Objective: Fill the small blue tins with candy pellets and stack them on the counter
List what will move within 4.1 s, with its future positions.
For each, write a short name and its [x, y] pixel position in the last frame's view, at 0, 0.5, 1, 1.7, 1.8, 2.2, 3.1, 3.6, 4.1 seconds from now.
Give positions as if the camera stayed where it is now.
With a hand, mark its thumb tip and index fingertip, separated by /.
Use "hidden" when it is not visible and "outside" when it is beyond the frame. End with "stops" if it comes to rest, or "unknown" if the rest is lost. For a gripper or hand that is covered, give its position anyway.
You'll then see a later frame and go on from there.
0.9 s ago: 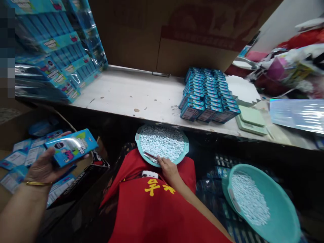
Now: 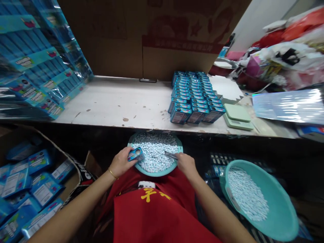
small blue candy tin: [136, 155] [139, 150] [142, 151] [143, 150] [140, 147] [147, 147] [144, 146] [146, 146] [141, 147]
narrow metal scoop: [172, 155] [162, 153] [161, 154] [170, 151] [174, 153] [162, 152] [153, 142] [157, 144] [171, 154]
left hand: [137, 159]/[135, 150] [140, 158]/[142, 141] [147, 158]/[142, 140] [142, 150]/[140, 140] [138, 146]/[137, 139] [146, 145]/[146, 143] [147, 150]/[147, 141] [148, 151]/[149, 142] [142, 146]/[140, 141]
right hand: [179, 157]/[175, 157] [163, 152]/[160, 150] [163, 154]/[160, 152] [180, 153]/[175, 153] [183, 154]/[179, 155] [163, 152]/[160, 150] [163, 142]/[160, 143] [166, 143]/[162, 145] [178, 155]/[173, 155]

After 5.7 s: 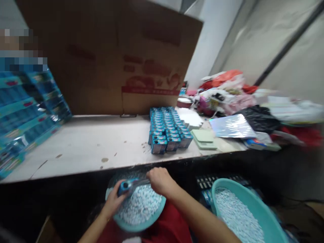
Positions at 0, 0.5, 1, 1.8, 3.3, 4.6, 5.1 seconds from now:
small blue candy tin: [127, 187] [126, 188] [125, 190] [133, 188] [123, 189] [124, 192] [121, 193]
narrow metal scoop: [142, 182] [148, 183] [153, 184] hidden [136, 183] [148, 192] [138, 186]
right hand: [154, 179]/[151, 180] [154, 193]/[151, 193] [158, 185]/[153, 181] unknown

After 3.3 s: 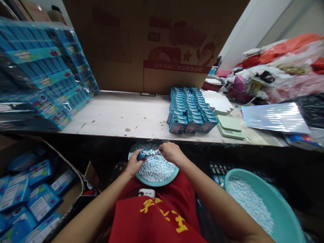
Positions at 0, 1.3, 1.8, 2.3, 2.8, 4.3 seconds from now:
small blue candy tin: [142, 155] [142, 157] [140, 158] [137, 159] [142, 132] [144, 123]
narrow metal scoop: [153, 152] [162, 163] [155, 154] [156, 155] [172, 162] [160, 167]
left hand: [145, 158]/[144, 150] [142, 156]/[140, 151] [143, 161]/[142, 152] [140, 162]/[140, 154] [141, 136]/[139, 129] [69, 179]/[60, 160]
right hand: [163, 151]/[160, 152] [162, 161]/[160, 160] [165, 155]/[160, 156] [167, 155]/[164, 156] [180, 165]/[175, 165] [166, 172]/[165, 171]

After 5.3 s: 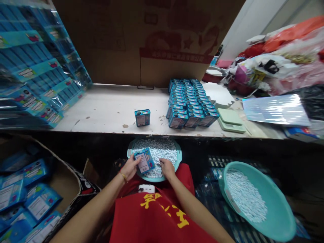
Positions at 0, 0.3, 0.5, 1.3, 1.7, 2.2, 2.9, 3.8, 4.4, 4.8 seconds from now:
small blue candy tin: [144, 161] [136, 156] [139, 153] [139, 155] [146, 157] [140, 152] [143, 153] [147, 156] [139, 153] [142, 153]
narrow metal scoop: [160, 163] [158, 153] [158, 151] [173, 159] [162, 159] [157, 149] [152, 150] [162, 160] [155, 150] [149, 150]
left hand: [142, 157]/[140, 153] [136, 157]/[135, 149] [142, 157]/[141, 148] [139, 154]/[137, 148] [146, 153]/[144, 149] [144, 156]/[143, 148] [144, 157]/[145, 148] [146, 153]/[143, 148] stops
right hand: [161, 162]/[158, 160] [166, 157]/[162, 155] [166, 153]/[162, 152] [182, 160]/[178, 161] [163, 159]/[159, 156] [167, 151]/[161, 151] [161, 151]/[157, 151] [163, 159]/[160, 157] [165, 152]/[160, 152] [158, 149]/[156, 149]

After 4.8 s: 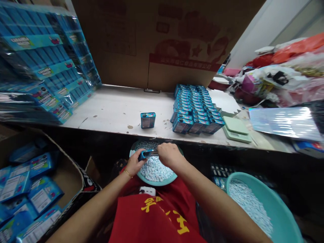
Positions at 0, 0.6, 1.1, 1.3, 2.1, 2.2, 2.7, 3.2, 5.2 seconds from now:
small blue candy tin: [145, 155] [147, 159] [140, 155] [143, 155] [143, 158] [143, 157] [141, 155] [141, 157] [153, 119]
narrow metal scoop: [153, 153] [161, 163] [162, 156] [160, 154] [171, 167] [165, 166] [163, 158] [153, 156] hidden
left hand: [146, 159]/[146, 151] [147, 156]/[145, 151] [141, 158]/[139, 149] [145, 159]/[145, 151] [142, 162]/[142, 153] [143, 161]/[142, 153] [141, 159]/[140, 151] [141, 161]/[143, 153] [44, 185]/[40, 174]
right hand: [162, 152]/[160, 152] [165, 165]/[160, 162] [170, 160]/[164, 157] [170, 157]/[163, 157] [179, 167]/[175, 168] [172, 168]/[168, 167] [170, 161]/[164, 161] [163, 158]/[159, 159] unknown

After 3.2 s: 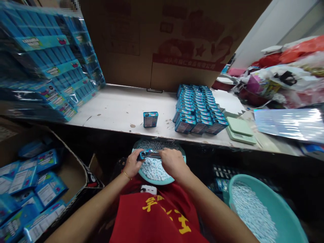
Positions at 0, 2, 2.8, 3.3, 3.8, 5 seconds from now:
small blue candy tin: [143, 155] [155, 118] stops
small blue candy tin: hidden [48, 174] [148, 165] [138, 163] [148, 149] [146, 153]
narrow metal scoop: [154, 155] hidden [160, 154] [165, 163] [176, 145] [167, 160]
left hand: [143, 160]/[145, 151] [51, 179]/[47, 169] [145, 165]/[141, 158] [141, 162]/[141, 157] [153, 146]/[151, 146] [147, 151]/[146, 148]

